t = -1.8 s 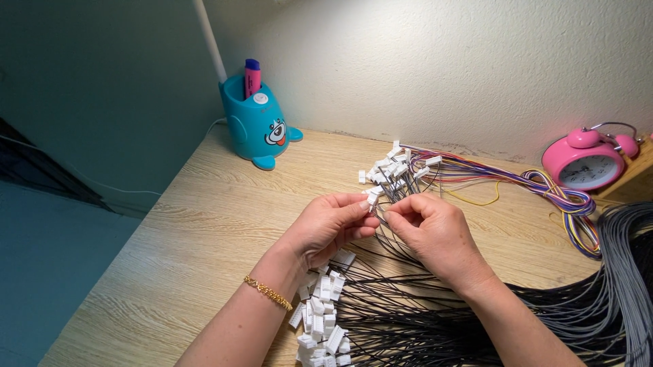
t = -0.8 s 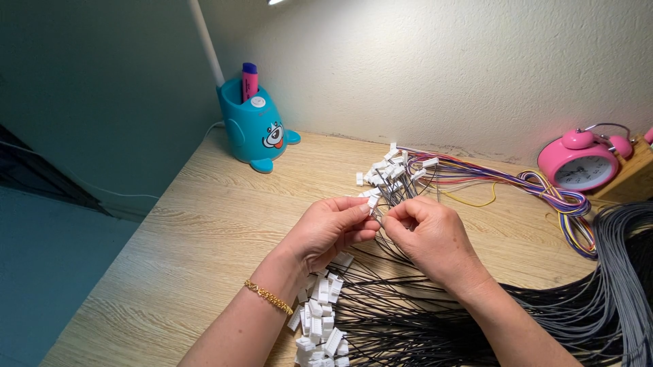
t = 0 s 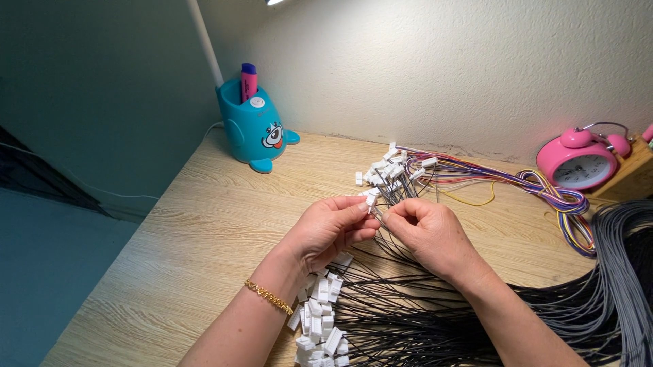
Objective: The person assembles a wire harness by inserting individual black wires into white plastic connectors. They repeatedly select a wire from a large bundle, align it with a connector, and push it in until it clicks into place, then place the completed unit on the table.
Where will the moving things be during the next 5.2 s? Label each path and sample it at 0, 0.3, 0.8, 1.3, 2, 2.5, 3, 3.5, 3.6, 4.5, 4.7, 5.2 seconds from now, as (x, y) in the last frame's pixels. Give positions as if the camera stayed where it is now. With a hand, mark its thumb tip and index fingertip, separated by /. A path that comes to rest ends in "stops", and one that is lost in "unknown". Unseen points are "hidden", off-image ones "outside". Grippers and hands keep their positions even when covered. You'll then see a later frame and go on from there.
white plastic connector: (370, 201) (374, 203) (380, 205) (349, 217) (344, 227) (355, 215) (351, 218) (351, 225) stops
single gray wire: (381, 217) (383, 218) (386, 216) (364, 232) (364, 236) (370, 230) (385, 246) hidden hidden hidden hidden hidden
left hand: (367, 205)/(373, 204) (370, 209)/(375, 205) (375, 210)/(378, 206) (344, 205)/(349, 196) (332, 214)/(347, 217) (352, 225)/(354, 220) (349, 222)/(355, 199) (326, 242)/(348, 234) (312, 241)/(335, 224) outside outside outside
right hand: (385, 220)/(385, 223) (387, 221)/(388, 226) (383, 217)/(386, 223) (366, 250)/(363, 249) (371, 243)/(383, 248) (372, 240)/(381, 246) (540, 359)/(524, 350) outside outside outside outside outside

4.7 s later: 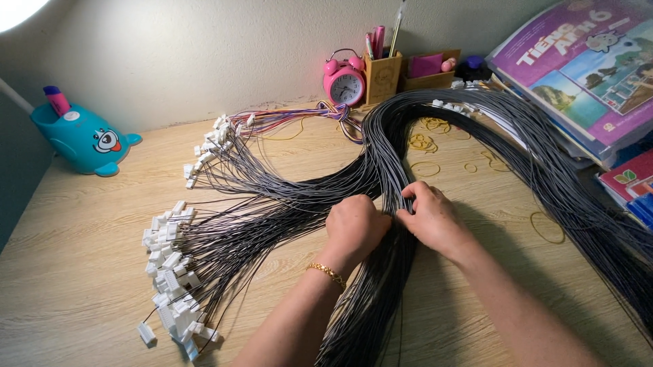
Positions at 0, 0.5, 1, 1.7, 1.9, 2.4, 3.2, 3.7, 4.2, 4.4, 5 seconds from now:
small bunch of gray wires: (390, 209) (387, 215) (386, 214) (369, 210) (362, 210) (359, 208) (341, 241) (307, 236) (291, 217) (295, 214) (281, 236)
left hand: (387, 220)/(367, 221) (375, 219)/(366, 220) (384, 218)/(371, 222) (359, 224)/(352, 220) (359, 220)/(350, 219) (369, 224)/(353, 224) (344, 249)/(352, 262) (315, 245)/(306, 254) (290, 221)/(303, 201) (294, 220)/(308, 199) (265, 253)/(278, 253)
right hand: (400, 215)/(405, 197) (416, 215)/(403, 203) (406, 221)/(403, 217) (396, 217)/(396, 217) (361, 205)/(374, 207) (360, 203)/(371, 206) (374, 223)/(366, 189) (351, 324)/(343, 311) (345, 345)/(329, 323) (324, 349)/(312, 319) (295, 223)/(302, 232)

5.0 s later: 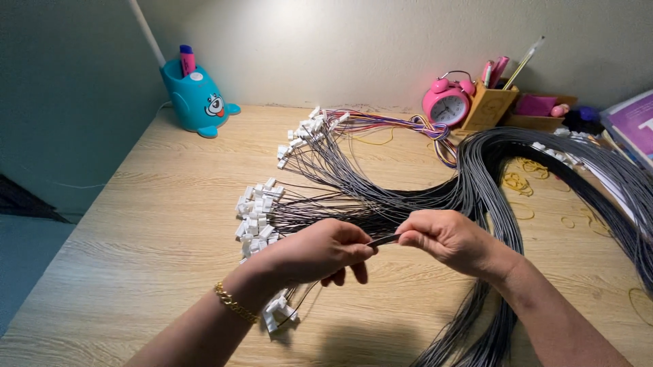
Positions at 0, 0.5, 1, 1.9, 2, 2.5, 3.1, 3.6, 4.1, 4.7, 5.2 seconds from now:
white plastic connector: hidden hidden hidden hidden hidden (270, 186) (276, 186) (291, 160) (287, 160) (285, 158) (285, 147)
small bunch of gray wires: (385, 241) (347, 205) (298, 169) (310, 170) (309, 169) (310, 168) (310, 167) (311, 164) (313, 161) (318, 155) (320, 155)
left hand: (370, 253)/(376, 256) (341, 208)/(337, 216) (254, 115)/(291, 116) (277, 176)/(274, 171) (278, 180)/(275, 175) (265, 180)/(273, 172) (274, 190)/(281, 184) (290, 153)/(297, 152) (301, 163)/(300, 163) (300, 157)/(297, 162) (286, 146)/(297, 146)
right hand: (402, 232)/(402, 242) (349, 214)/(348, 224) (304, 175)/(309, 180) (312, 176)/(309, 176) (311, 171)/(308, 175) (310, 175)/(308, 169) (311, 174)/(310, 172) (312, 168)/(312, 170) (308, 167)/(311, 173) (313, 160)/(316, 167) (313, 163)/(315, 169)

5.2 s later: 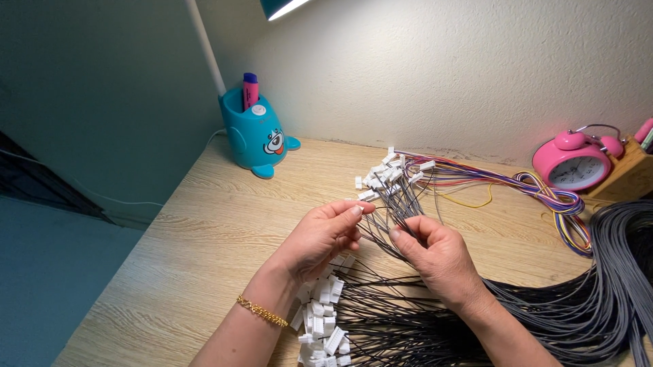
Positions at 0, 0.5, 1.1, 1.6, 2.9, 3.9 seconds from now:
white plastic connector: (359, 210) (370, 220) (371, 222) (371, 223) (379, 225) (371, 219)
left hand: (362, 210)/(374, 209) (369, 219)/(381, 212) (372, 220)/(382, 213) (372, 221)/(383, 214) (381, 225)/(386, 217) (373, 224)/(379, 210)

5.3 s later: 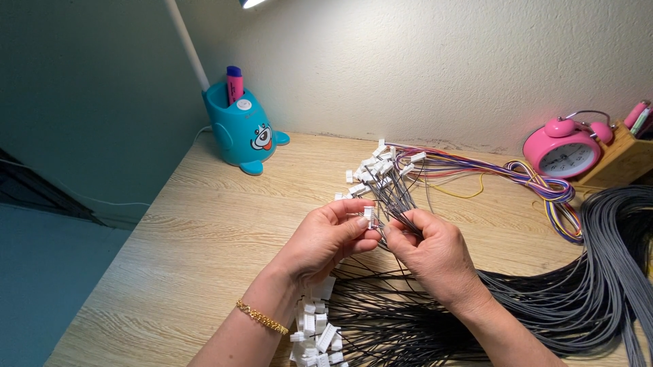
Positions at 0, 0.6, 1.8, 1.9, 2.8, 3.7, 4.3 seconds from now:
white plastic connector: (368, 216) (373, 219) (350, 205) (352, 207) (340, 216) (340, 216) hidden
small bunch of gray wires: (402, 217) (400, 221) (370, 232) (373, 230) (379, 226) (374, 224) (391, 207)
left hand: (368, 222)/(372, 205) (373, 225)/(376, 209) (348, 210)/(349, 193) (345, 216)/(346, 204) (354, 251)/(344, 248) (329, 262)/(325, 251) (357, 233)/(355, 224)
right hand: (389, 233)/(393, 241) (388, 233)/(391, 241) (368, 239)/(363, 247) (372, 235)/(369, 244) (380, 230)/(373, 241) (375, 235)/(374, 238) (390, 217)/(384, 210)

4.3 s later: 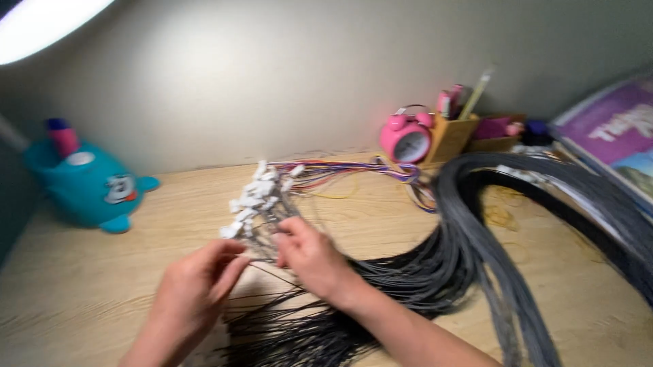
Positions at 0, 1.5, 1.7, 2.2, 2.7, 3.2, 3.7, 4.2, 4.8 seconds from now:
small bunch of gray wires: (278, 226) (279, 234) (278, 232) (273, 235) (279, 233) (279, 239) (279, 240) (273, 247) (253, 244)
left hand: (248, 263)/(245, 254) (249, 247)/(250, 248) (241, 238)/(248, 246) (243, 244)/(258, 234) (244, 246)/(251, 240) (245, 247)/(253, 242) (248, 249)/(256, 244) (251, 250)/(260, 243) (240, 241)/(249, 234)
right hand: (276, 238)/(274, 231) (271, 249)/(272, 250) (272, 241)/(274, 256) (266, 249)/(270, 257) (273, 243)/(281, 253) (270, 252)/(279, 258) (272, 253)/(285, 261) (268, 256)/(276, 259) (257, 252)/(257, 244)

